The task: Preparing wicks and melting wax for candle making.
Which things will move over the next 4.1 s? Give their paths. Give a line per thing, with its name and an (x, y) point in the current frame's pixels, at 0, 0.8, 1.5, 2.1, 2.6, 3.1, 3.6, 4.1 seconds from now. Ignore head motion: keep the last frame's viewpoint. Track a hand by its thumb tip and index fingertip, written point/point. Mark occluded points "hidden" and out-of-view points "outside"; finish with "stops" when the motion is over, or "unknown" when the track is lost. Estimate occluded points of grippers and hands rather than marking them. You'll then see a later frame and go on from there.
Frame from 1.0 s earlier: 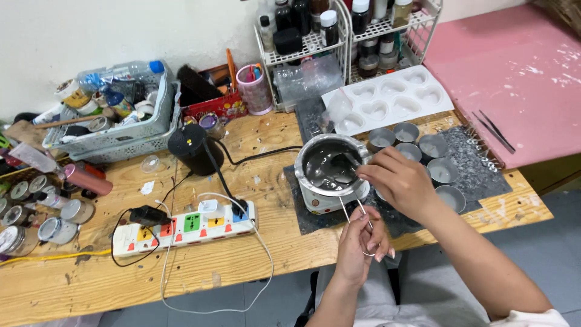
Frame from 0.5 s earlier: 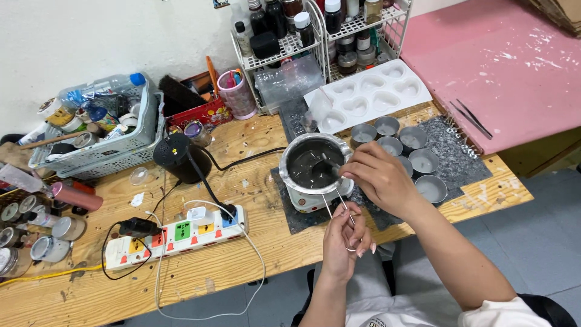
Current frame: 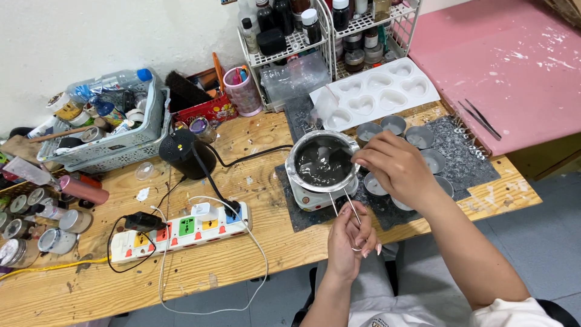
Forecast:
right hand: (362, 165)/(357, 157) (357, 154)/(356, 153) (365, 154)/(360, 151) (356, 161)/(354, 157) (378, 137)/(368, 144) (366, 158)/(362, 154) (375, 142)/(365, 150) (369, 165)/(363, 165)

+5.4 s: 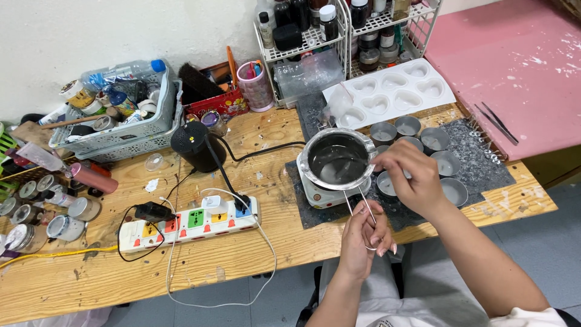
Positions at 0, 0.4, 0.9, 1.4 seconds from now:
metal spoon: (363, 163) (359, 153) (356, 161) (364, 143)
right hand: (385, 158)/(377, 160) (373, 162)/(368, 153) (389, 140)/(376, 146) (389, 145)/(385, 145)

